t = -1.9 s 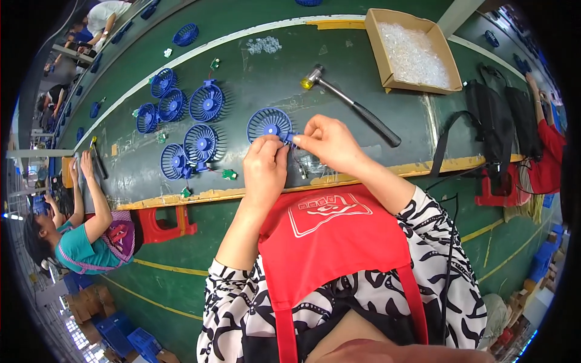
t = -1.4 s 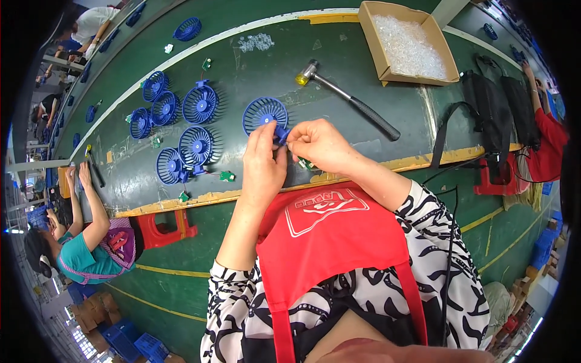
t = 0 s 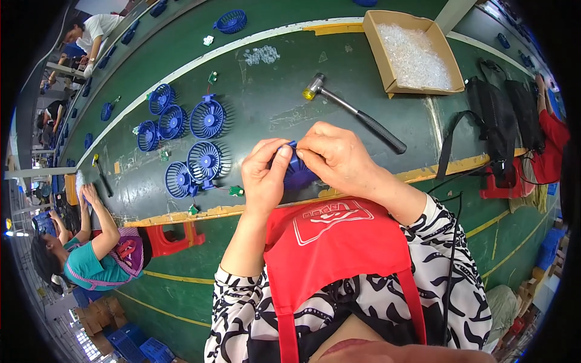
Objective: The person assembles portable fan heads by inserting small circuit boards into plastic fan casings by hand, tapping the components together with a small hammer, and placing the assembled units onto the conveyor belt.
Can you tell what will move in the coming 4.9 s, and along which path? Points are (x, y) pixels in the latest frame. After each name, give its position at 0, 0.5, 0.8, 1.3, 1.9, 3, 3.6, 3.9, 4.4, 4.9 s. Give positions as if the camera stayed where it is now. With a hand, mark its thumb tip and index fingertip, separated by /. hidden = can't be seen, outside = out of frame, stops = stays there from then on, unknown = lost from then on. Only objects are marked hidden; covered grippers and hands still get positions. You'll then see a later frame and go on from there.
small hammer with yellow tip: (354, 111) (354, 111) (354, 111) (333, 121) (330, 144) (360, 115) stops
blue fan casing with circuit board: (296, 169) (300, 177) (302, 162) (287, 151) (291, 149) (301, 159) (295, 144) (294, 143) (295, 142) (309, 139)
left hand: (288, 150)/(288, 145) (289, 145)/(297, 148) (303, 125)/(304, 134) (307, 160)/(267, 129) (309, 160)/(269, 129) (314, 172)/(282, 136) (280, 105)/(284, 110) (256, 72)/(244, 73) (256, 78)/(255, 78) (284, 117)/(283, 108)
right hand: (305, 153)/(302, 150) (314, 149)/(315, 148) (331, 122)/(333, 111) (340, 132)/(338, 115) (341, 145)/(329, 126) (304, 132)/(303, 136) (297, 117)/(298, 122) (295, 117)/(295, 121) (296, 116)/(295, 119) (309, 107)/(305, 112)

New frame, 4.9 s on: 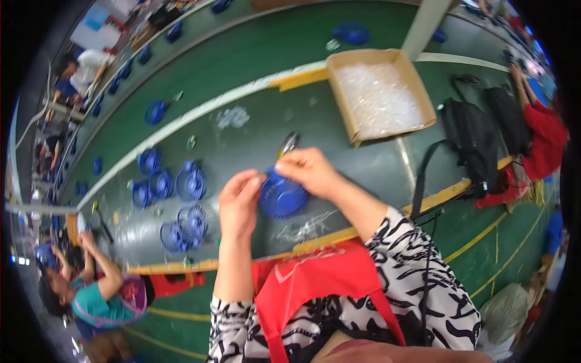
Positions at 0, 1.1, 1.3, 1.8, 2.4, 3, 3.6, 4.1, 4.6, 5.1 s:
blue fan casing with circuit board: (282, 195) (291, 202) (283, 205) (275, 202) (274, 206) (187, 121) (216, 64) stops
blue fan casing with circuit board: (156, 112) (156, 112) (156, 112) (156, 112) (156, 112) (156, 112) (243, 62) (238, 117) (262, 190) (263, 186)
left hand: (256, 179)/(255, 170) (267, 184)/(267, 176) (264, 184)/(268, 177) (262, 181)/(267, 178) (272, 181)/(277, 183) (187, 116)/(185, 117) (246, 75)/(240, 69) (239, 153)/(231, 146) (268, 219)/(262, 205) (268, 201)/(266, 196)
right hand: (277, 169)/(275, 172) (272, 181)/(273, 183) (273, 180)/(274, 181) (278, 179)/(278, 178) (281, 186)/(284, 186) (276, 181)/(275, 175) (271, 182)/(270, 180) (273, 169)/(270, 167) (274, 164)/(272, 160) (278, 195)/(285, 191)

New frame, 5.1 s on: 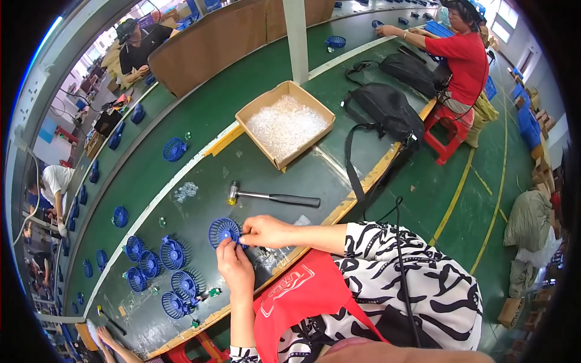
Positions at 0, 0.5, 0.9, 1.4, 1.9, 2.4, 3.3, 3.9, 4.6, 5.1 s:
small hammer with yellow tip: (272, 197) (272, 197) (272, 197) (272, 197) (272, 197) (272, 197) (251, 225) (259, 214) (269, 206) (269, 206)
blue fan casing with circuit board: (224, 233) (221, 233) (222, 230) (237, 242) (255, 252) (253, 242) (217, 248) (229, 242) (244, 253) (245, 250)
left hand: (237, 247)/(234, 243) (240, 250)/(225, 239) (238, 249)/(224, 239) (228, 248)/(225, 243) (226, 251)/(230, 250) (240, 234)/(242, 236) (259, 246)/(208, 239) (254, 252)/(210, 242) (227, 249)/(228, 246) (228, 246)/(231, 243)
right hand: (242, 238)/(248, 234) (246, 244)/(248, 246) (245, 247)/(247, 248) (236, 243)/(238, 243) (242, 244)/(248, 243) (259, 230)/(258, 224) (260, 228)/(250, 220) (267, 222)/(259, 213) (242, 243)/(248, 240) (244, 241)/(249, 239)

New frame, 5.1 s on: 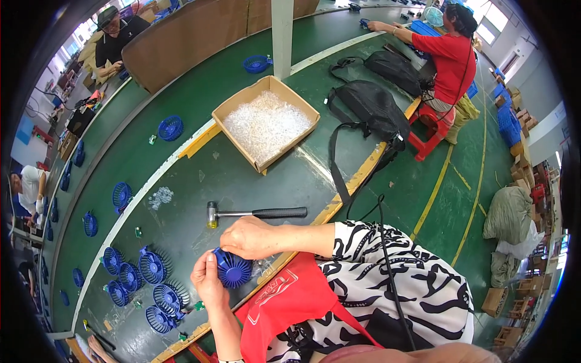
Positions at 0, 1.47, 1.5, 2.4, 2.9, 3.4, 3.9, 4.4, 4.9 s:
blue fan casing with circuit board: (232, 269) (213, 253) (212, 252) (206, 241) (210, 246) (211, 250) (210, 249) (205, 223) (208, 226)
left hand: (209, 255)/(212, 251) (190, 238)/(193, 240) (188, 237)/(192, 238) (180, 198)/(172, 192) (176, 197)/(173, 196) (175, 198)/(172, 198) (176, 200)/(174, 198) (184, 211)/(184, 205) (192, 221)/(192, 214)
right hand: (226, 249)/(231, 247) (202, 242)/(203, 240) (202, 241)/(203, 239) (205, 238)/(209, 236) (206, 241)/(210, 240) (205, 243)/(211, 242) (207, 242)/(210, 241) (203, 207)/(205, 211) (204, 210)/(207, 217)

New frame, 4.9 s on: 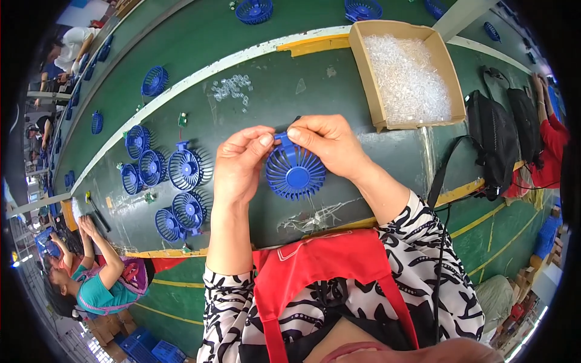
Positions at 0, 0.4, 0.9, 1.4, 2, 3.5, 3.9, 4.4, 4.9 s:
blue fan casing with circuit board: (294, 170) (298, 162) (260, 73) outside stops
blue fan casing with circuit board: (254, 10) (254, 10) (254, 10) outside (429, 9) (93, 96) (133, 75) (94, 154) (210, 219)
blue fan casing with circuit board: (362, 9) (362, 9) (362, 9) (362, 9) (466, 24) (161, 139) stops
blue fan casing with circuit board: (97, 122) (97, 122) (97, 122) (97, 122) (97, 122) (97, 122) (141, 69) (99, 151) hidden
left hand: (266, 139)/(269, 129) (281, 137)/(282, 128) (235, 65)/(236, 64) (303, 9)/(294, 4) (408, 11)/(401, 8) (117, 98)/(109, 102) (142, 83)/(136, 87) (109, 157)/(107, 162) (179, 198)/(183, 198)
right hand: (289, 135)/(287, 142) (291, 131)/(292, 136) (287, 138)/(294, 114) (269, 178)/(267, 175) (265, 195)/(264, 191) (283, 174)/(282, 168) (280, 183)/(280, 176) (272, 176)/(276, 170) (275, 144)/(272, 144)

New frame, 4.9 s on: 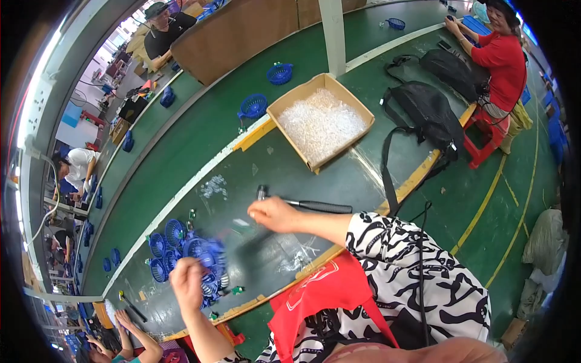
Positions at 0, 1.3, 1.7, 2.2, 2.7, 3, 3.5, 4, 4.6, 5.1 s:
small hammer with yellow tip: (302, 204) (302, 204) (302, 204) (302, 204) (302, 204) (302, 204) (302, 204) (302, 204) (302, 204) (286, 199)
blue fan casing with circuit board: (205, 255) (249, 245) (248, 244) (243, 241) (242, 242) (240, 240) (263, 253) (278, 272) (288, 270) (267, 244)
left hand: (194, 266)/(197, 267) (274, 251)/(258, 241) (274, 249)/(257, 237) (270, 250)/(252, 236) (268, 254)/(259, 244) (266, 259)/(261, 250) (269, 258)/(262, 249) (271, 256)/(274, 253) (278, 250)/(284, 250) (266, 217)/(265, 225)
right hand: (252, 215)/(252, 216) (283, 249)/(285, 246) (278, 245)/(280, 243) (273, 247)/(273, 253) (276, 252)/(277, 259) (280, 260)/(281, 264) (276, 258)/(275, 257) (280, 256)/(283, 253) (289, 250)/(292, 249) (292, 209)/(292, 197)

